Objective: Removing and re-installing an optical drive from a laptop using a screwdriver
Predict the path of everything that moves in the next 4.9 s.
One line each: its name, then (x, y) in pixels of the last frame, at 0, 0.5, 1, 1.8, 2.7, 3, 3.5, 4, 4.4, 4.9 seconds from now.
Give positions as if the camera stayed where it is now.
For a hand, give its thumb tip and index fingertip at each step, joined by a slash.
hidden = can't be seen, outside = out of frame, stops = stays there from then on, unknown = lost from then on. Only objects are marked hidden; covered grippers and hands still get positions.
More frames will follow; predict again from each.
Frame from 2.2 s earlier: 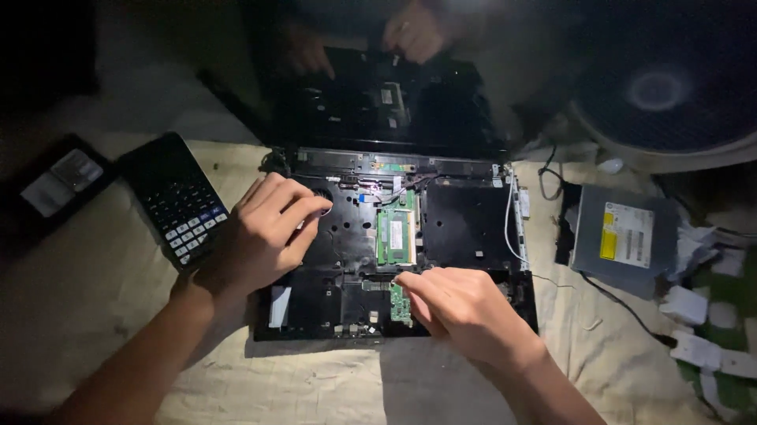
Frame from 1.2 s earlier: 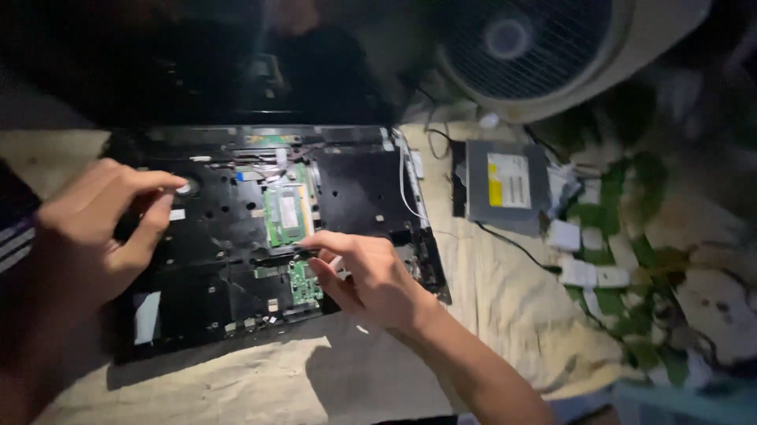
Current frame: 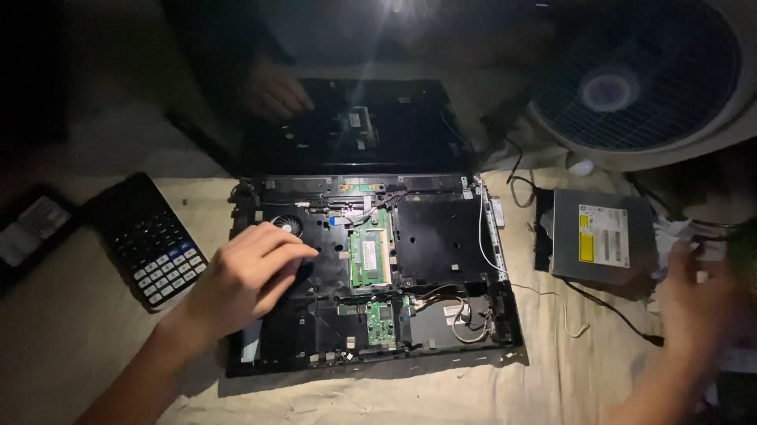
silver optical drive with yellow label: (596, 236) (596, 236) (605, 234) (626, 220) (592, 214) (441, 207) (354, 220) (382, 211) (393, 194) (418, 179)
small white screwdriver: hidden hidden (674, 272) (702, 277) (736, 332) (604, 256) (488, 235) (512, 224) (526, 205) hidden
left hand: (295, 264)/(308, 251) (295, 268)/(310, 255) (296, 266)/(310, 251) (282, 262)/(299, 245) (279, 260)/(296, 250) (313, 311)/(326, 267) (306, 272)/(324, 275) (300, 266)/(315, 274) (276, 263)/(277, 281) (275, 263)/(274, 274)
right hand: (686, 243)/(687, 261) (652, 246)/(654, 289) (628, 255)/(665, 253) (652, 255)/(708, 243) (671, 284)/(668, 284) (520, 243)/(572, 203) (434, 241)/(445, 178) (467, 248)/(451, 215) (488, 227)/(470, 190) (493, 220)/(490, 184)

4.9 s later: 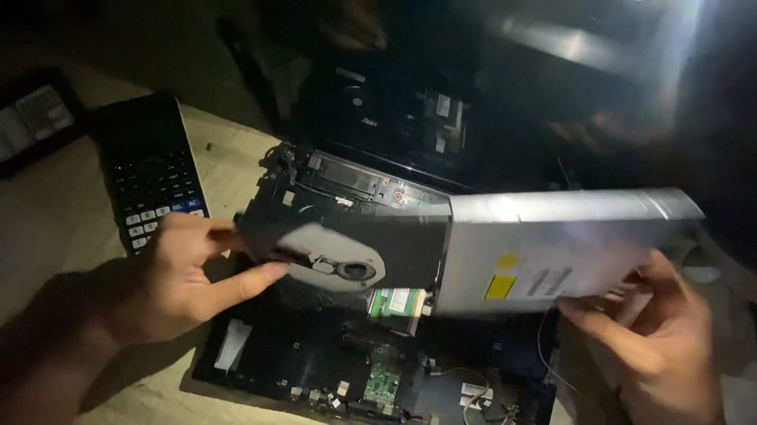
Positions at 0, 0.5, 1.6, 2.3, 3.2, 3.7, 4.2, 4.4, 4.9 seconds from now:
silver optical drive with yellow label: (515, 254) (485, 296) (488, 283) (477, 296) (471, 295) (465, 299) stops
small white screwdriver: hidden hidden (622, 306) (533, 255) (475, 203) (465, 214) (457, 216) stops
left hand: (282, 272)/(277, 281) (266, 259)/(299, 240) (338, 262)/(336, 259) (325, 227)/(344, 228) (339, 307)/(374, 241) stops
right hand: (571, 308)/(585, 257) (579, 287)/(583, 277) (598, 268)/(598, 275) (450, 269)/(512, 269) (433, 216)/(455, 213) (433, 223)/(454, 222) (440, 218)/(462, 227) stops

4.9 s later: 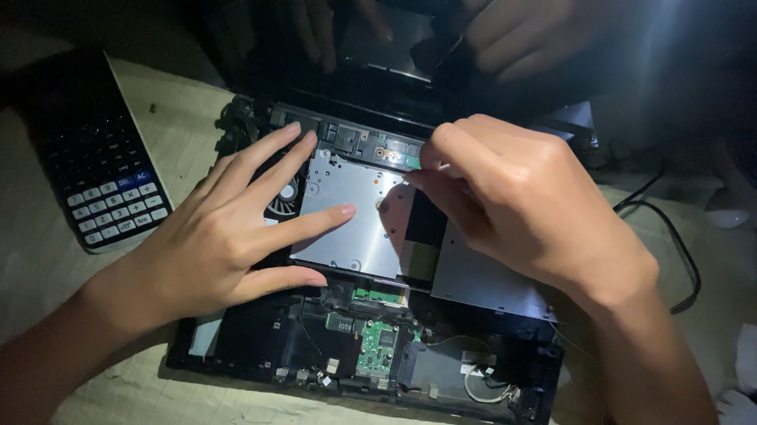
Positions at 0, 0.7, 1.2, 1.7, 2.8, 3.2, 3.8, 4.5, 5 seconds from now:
small white screwdriver: (448, 171) (448, 173) (430, 174) hidden (426, 159) (429, 157) (424, 160) (435, 173) (446, 170)
right hand: (431, 176)/(450, 185) (431, 175)/(455, 188) (422, 175)/(448, 189) (406, 179)/(399, 145) (414, 164)/(421, 151) (423, 171)/(418, 155) (418, 179)/(420, 153) (426, 178)/(422, 167) (425, 176)/(427, 158)

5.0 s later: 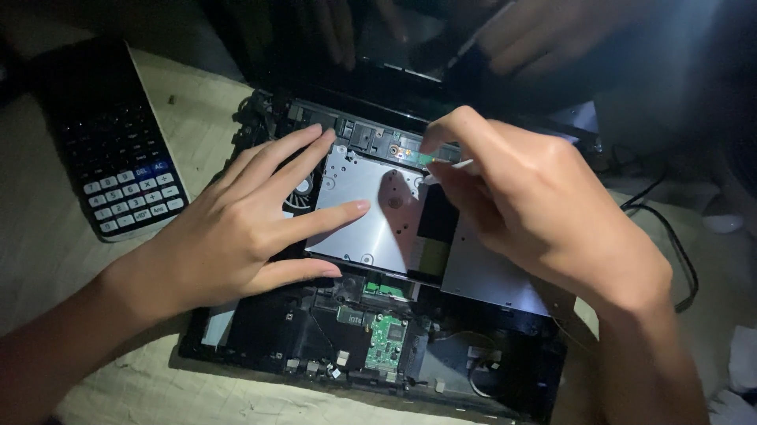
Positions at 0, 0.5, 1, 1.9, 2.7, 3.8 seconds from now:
silver optical drive with yellow label: (468, 267) (470, 268) (467, 271) (467, 279) (463, 285) (469, 268)
small white screwdriver: (461, 165) (457, 165) (467, 182) (448, 183) (435, 188) (412, 132)
left hand: (333, 272)/(368, 203) (332, 271)/(364, 204) (333, 285)/(353, 209) (332, 290)/(357, 201) (330, 292)/(320, 217) (330, 287)/(356, 222)
right hand: (441, 171)/(443, 153) (449, 182)/(448, 159) (452, 198)/(440, 166) (430, 192)/(430, 168) (427, 189)/(418, 162) (382, 133)/(390, 122)

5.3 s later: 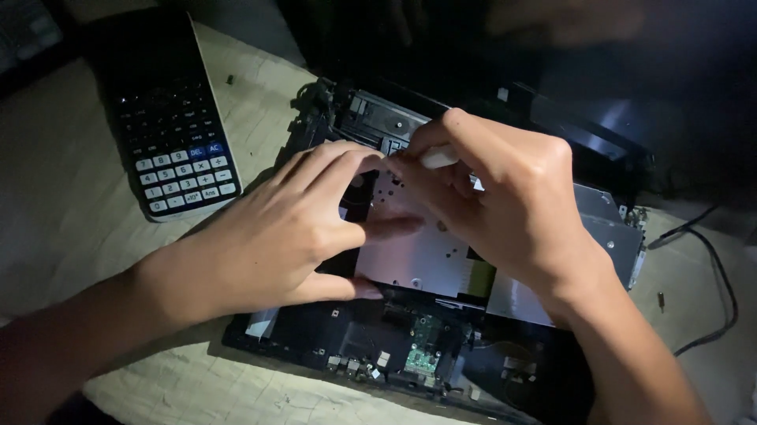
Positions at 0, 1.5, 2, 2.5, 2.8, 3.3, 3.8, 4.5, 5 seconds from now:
silver optical drive with yellow label: (509, 289) (506, 297) (513, 297) (513, 294) (512, 294) (510, 294) (506, 302) (551, 243) (568, 256)
small white screwdriver: (439, 157) hidden hidden hidden hidden hidden (436, 168) (426, 291) hidden
left hand: (362, 295)/(336, 250) (347, 279)/(364, 238) (349, 267)/(290, 269) (359, 287)/(284, 271) (369, 303)/(290, 258) (363, 283)/(321, 261) (325, 271)/(325, 261) (377, 165)/(369, 167) (364, 165)/(367, 179)
right hand: (393, 164)/(417, 161) (392, 173)/(386, 147) (407, 183)/(406, 168) (392, 163)/(408, 160) (391, 165)/(404, 153) (401, 174)/(409, 160) (412, 180)/(403, 147) (430, 275)/(419, 242) (419, 279)/(421, 242)

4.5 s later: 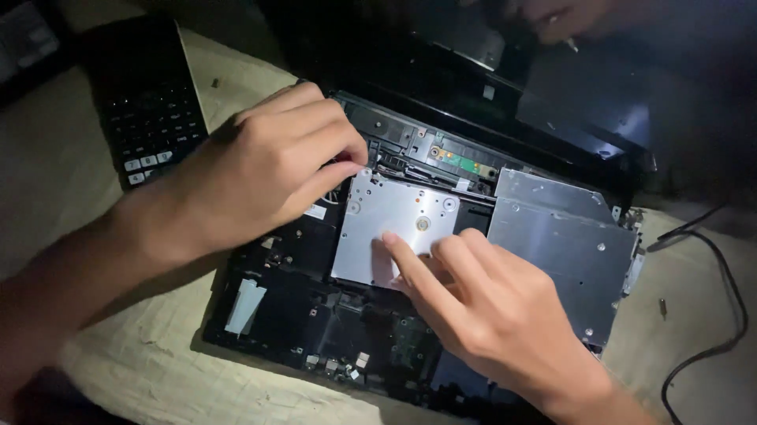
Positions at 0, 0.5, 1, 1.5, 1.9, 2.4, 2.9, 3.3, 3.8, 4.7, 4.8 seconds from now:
silver optical drive with yellow label: (532, 236) (554, 250) (554, 254) stops
left hand: (359, 157)/(348, 158) (347, 158)/(350, 172) (340, 147)/(340, 170) (359, 153)/(351, 161) (354, 157)/(349, 173) (344, 159)/(344, 166) (367, 153)/(349, 163) (374, 156)/(354, 166) (352, 157)/(352, 164) (376, 103)/(365, 108) (371, 104)/(365, 106)
right hand: (411, 268)/(396, 234) (401, 273)/(402, 235) (399, 273)/(403, 236) (397, 274)/(402, 236) (396, 272)/(400, 234) (394, 276)/(401, 234) stops

